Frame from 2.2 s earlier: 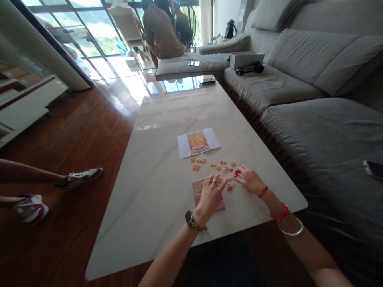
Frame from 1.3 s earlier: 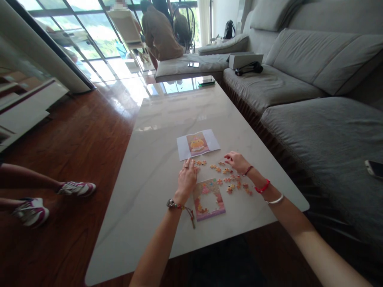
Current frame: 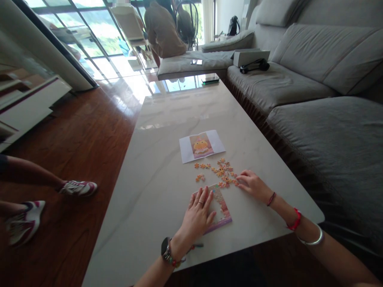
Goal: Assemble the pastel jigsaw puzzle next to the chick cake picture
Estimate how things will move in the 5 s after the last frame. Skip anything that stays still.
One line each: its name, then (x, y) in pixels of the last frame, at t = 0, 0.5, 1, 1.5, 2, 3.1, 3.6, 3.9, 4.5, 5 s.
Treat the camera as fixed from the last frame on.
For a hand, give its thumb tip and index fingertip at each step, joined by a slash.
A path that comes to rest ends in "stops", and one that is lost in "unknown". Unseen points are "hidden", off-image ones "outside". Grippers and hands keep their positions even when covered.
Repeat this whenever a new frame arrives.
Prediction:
small orange-pink puzzle piece: hidden (217, 160) (214, 169) (208, 179) (209, 179) (210, 199) stops
left hand: (214, 213)/(213, 194) (213, 213)/(215, 195) (203, 188)/(203, 179) (210, 183)/(209, 180) (208, 182)/(207, 180) (208, 202)/(209, 202) (209, 199)/(210, 198) stops
right hand: (239, 184)/(236, 180) (220, 163)/(217, 162) (215, 169)/(214, 169) (211, 183)/(210, 178) (212, 182)/(211, 177) (214, 203)/(212, 198) (214, 198)/(213, 196) (213, 198)/(212, 195) (213, 202)/(211, 196) (216, 201)/(215, 197)

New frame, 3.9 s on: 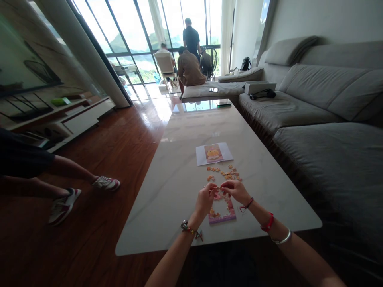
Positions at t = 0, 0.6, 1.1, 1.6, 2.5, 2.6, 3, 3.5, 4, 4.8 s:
small orange-pink puzzle piece: (219, 188) (219, 190) (220, 190) (220, 188) (221, 202) (221, 206) (221, 212) (221, 213) (222, 214) (226, 213)
left hand: (217, 190)/(218, 190) (217, 190)/(218, 190) (217, 193)/(219, 191) (218, 191)/(219, 189) (219, 207)/(219, 206) (217, 210)/(218, 207) (218, 218)/(219, 216) (217, 218)/(219, 216) (219, 217)/(220, 212) (224, 221)/(229, 214)
right hand: (221, 189)/(220, 189) (221, 193)/(220, 190) (224, 193)/(223, 191) (223, 190)/(222, 188) (226, 206)/(223, 205) (226, 208)/(225, 209) (227, 212)/(226, 214) (225, 218)/(227, 216) (232, 213)/(231, 214) (234, 216)/(230, 217)

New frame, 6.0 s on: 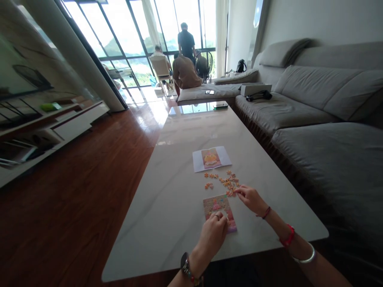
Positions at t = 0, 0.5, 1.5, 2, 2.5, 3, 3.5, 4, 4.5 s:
small yellow-orange puzzle piece: hidden hidden hidden hidden hidden hidden (234, 175) (222, 214) (219, 223)
left hand: (227, 223)/(228, 227) (210, 184)/(211, 185) (213, 208)/(214, 207) (212, 208)/(213, 208) (212, 198)/(213, 197) (211, 202)/(212, 202) (210, 201)/(212, 200) (213, 219)/(215, 216) (220, 241)/(222, 233)
right hand: (238, 194)/(233, 194) (229, 174)/(227, 175) (232, 196)/(231, 197) (237, 197)/(234, 198) (237, 189)/(236, 189) (235, 196)/(236, 196) (235, 176)/(234, 174) (225, 215)/(222, 213) (223, 223)/(221, 226)

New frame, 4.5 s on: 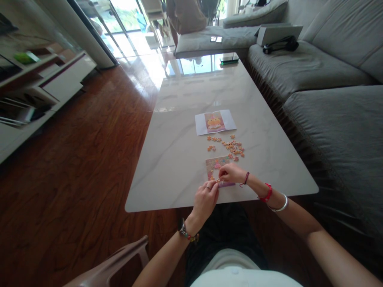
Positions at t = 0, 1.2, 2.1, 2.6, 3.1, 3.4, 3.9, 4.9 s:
small pastel puzzle piece: hidden hidden hidden hidden hidden (208, 139) (212, 136) (212, 128)
small yellow puzzle piece: hidden hidden hidden hidden hidden (223, 143) (215, 135) (217, 129)
left hand: (218, 191)/(220, 186) (216, 193)/(222, 183) (218, 192)/(224, 185) (218, 192)/(224, 184) (215, 178)/(220, 178) (208, 146)/(209, 144) (215, 138)/(216, 139) (212, 130)/(212, 131)
right hand: (222, 179)/(220, 181) (222, 180)/(223, 183) (224, 190)/(222, 188) (225, 193)/(220, 187) (227, 178)/(224, 180) (226, 145)/(225, 145) (212, 136)/(213, 137) (217, 130)/(217, 132)

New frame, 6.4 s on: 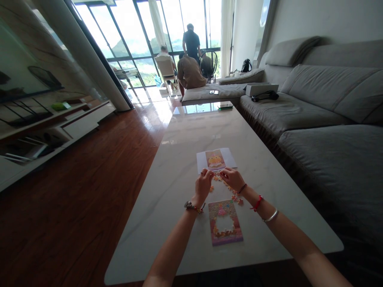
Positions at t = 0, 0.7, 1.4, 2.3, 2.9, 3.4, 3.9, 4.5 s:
small pastel puzzle piece: (214, 173) (216, 175) (224, 230) (215, 173) stops
small yellow puzzle piece: (218, 173) (220, 175) (230, 229) (220, 173) stops
left hand: (213, 175)/(213, 176) (215, 178)/(215, 178) (221, 234)/(222, 234) (214, 175)/(214, 176) stops
right hand: (221, 175)/(220, 177) (222, 177)/(222, 179) (233, 233)/(231, 235) (222, 174)/(221, 176) stops

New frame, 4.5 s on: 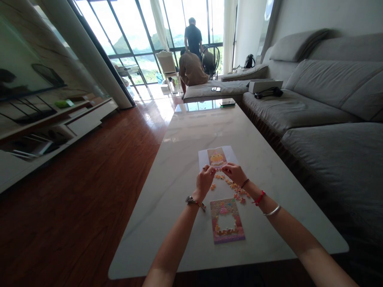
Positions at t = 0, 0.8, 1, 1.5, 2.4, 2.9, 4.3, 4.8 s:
small pastel puzzle piece: (216, 169) (217, 173) (218, 182) (220, 190) hidden hidden hidden hidden
small yellow puzzle piece: (220, 169) (222, 173) (223, 182) (228, 190) (223, 192) (223, 192) hidden hidden
left hand: (215, 171)/(215, 172) (216, 174)/(215, 176) (218, 184)/(217, 187) (219, 193)/(219, 193) (210, 178)/(211, 174) (212, 180)/(214, 175) (222, 191)/(222, 192) (235, 195)/(234, 193)
right hand: (222, 170)/(222, 172) (223, 174)/(223, 176) (225, 183)/(225, 186) (228, 192)/(228, 194) (219, 179)/(220, 175) (220, 180)/(220, 180) (244, 190)/(243, 189) (240, 191)/(238, 189)

